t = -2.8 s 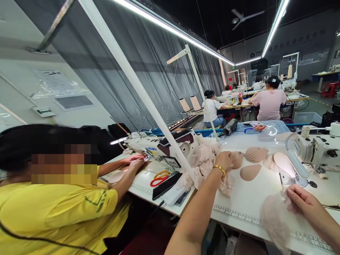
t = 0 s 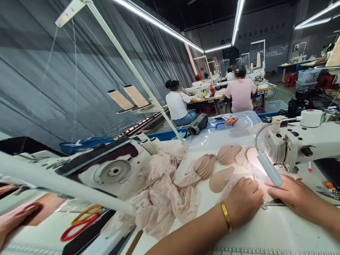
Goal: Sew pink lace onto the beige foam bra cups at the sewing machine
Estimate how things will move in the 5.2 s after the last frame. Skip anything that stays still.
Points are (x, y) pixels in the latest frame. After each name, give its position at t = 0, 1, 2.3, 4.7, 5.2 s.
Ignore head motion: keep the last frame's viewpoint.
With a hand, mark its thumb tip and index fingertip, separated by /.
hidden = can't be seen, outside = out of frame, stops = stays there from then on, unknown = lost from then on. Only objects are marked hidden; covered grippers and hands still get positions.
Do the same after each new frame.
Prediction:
beige foam bra cup: (264, 188) (268, 187) (267, 177) (264, 225) (277, 231)
pink lace piece: (234, 186) (235, 184) (238, 167) (280, 222) (284, 240)
left hand: (262, 198)/(256, 200) (267, 198)/(264, 197) (263, 180)/(264, 177) (256, 206)/(256, 202) outside

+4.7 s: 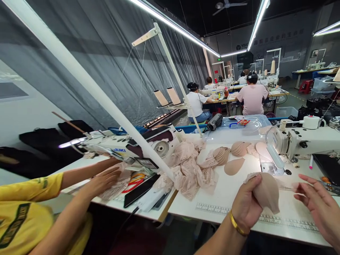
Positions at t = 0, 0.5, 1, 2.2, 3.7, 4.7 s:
beige foam bra cup: (265, 190) (274, 197) (273, 183) (274, 177) (269, 166) (275, 177)
pink lace piece: (276, 188) (278, 203) (274, 199) (279, 194) (280, 181) (277, 181)
left hand: (260, 177)/(261, 177) (278, 224)/(276, 217) (267, 196)/(266, 196) (264, 181)/(263, 183) (269, 174)/(268, 178) (266, 182)/(268, 178)
right hand: (301, 185)/(295, 177) (284, 203)/(281, 202) (286, 181)/(276, 183) (286, 177)/(274, 177) (287, 171)/(280, 170) (287, 177)/(276, 174)

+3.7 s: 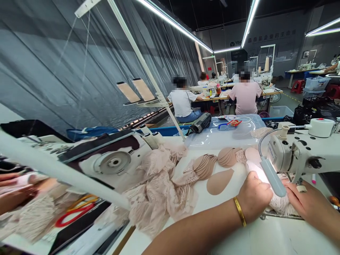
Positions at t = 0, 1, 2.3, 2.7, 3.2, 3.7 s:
beige foam bra cup: (266, 181) (273, 197) (275, 196) (275, 197) (268, 189) (265, 181)
left hand: (266, 192)/(264, 198) (263, 206)/(264, 200) (258, 194)/(265, 195) (259, 198)/(264, 198) (269, 209)/(268, 210) (262, 195)/(262, 199)
right hand: (288, 190)/(279, 186) (288, 196)/(274, 192) (289, 193)/(281, 188) (288, 191)/(281, 187) (290, 206)/(286, 213) (285, 199)/(282, 205)

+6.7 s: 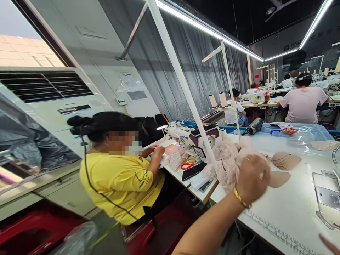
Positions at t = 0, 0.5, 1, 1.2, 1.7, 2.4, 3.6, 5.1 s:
beige foam bra cup: (278, 179) (278, 179) (278, 179) (278, 179) (278, 179) (278, 179) (288, 174) (316, 202)
pink lace piece: (245, 157) outside outside outside outside (323, 219) (323, 231) hidden
pink lace piece: hidden hidden outside outside outside (255, 179) stops
left hand: (265, 171)/(265, 173) outside outside outside outside (317, 228)/(314, 224) (286, 179)/(289, 178) (301, 184)/(306, 186)

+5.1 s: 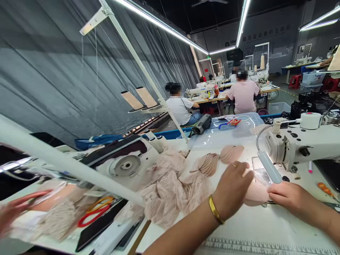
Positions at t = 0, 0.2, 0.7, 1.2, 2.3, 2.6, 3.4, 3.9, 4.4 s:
beige foam bra cup: (256, 193) (265, 190) (266, 188) (267, 186) (268, 179) (266, 177) outside outside outside
pink lace piece: hidden (239, 181) (239, 181) (240, 177) (247, 165) (244, 166) (256, 216) (255, 215) (259, 215)
left hand: (244, 180)/(248, 180) (262, 197)/(260, 201) (263, 194)/(262, 198) (265, 191)/(262, 195) (265, 179)/(267, 178) (257, 178)/(262, 179) (244, 227)/(267, 242) (249, 230)/(256, 213) (255, 224)/(262, 208)

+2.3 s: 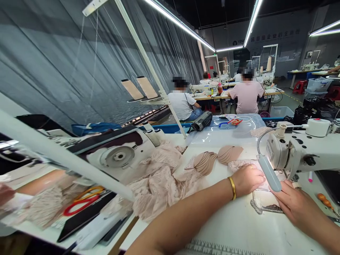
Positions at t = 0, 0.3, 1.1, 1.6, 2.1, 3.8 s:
beige foam bra cup: (266, 186) (264, 182) outside outside outside (272, 209)
pink lace piece: (244, 168) (242, 169) (250, 225) (250, 225) (254, 224) (286, 235)
left hand: (262, 185)/(264, 184) (254, 182)/(259, 184) (236, 237)/(260, 254) (242, 242)/(251, 223) (249, 236)/(258, 218) (267, 229)/(270, 230)
right hand: (279, 196)/(274, 202) (276, 196)/(275, 201) outside/(260, 245) unknown

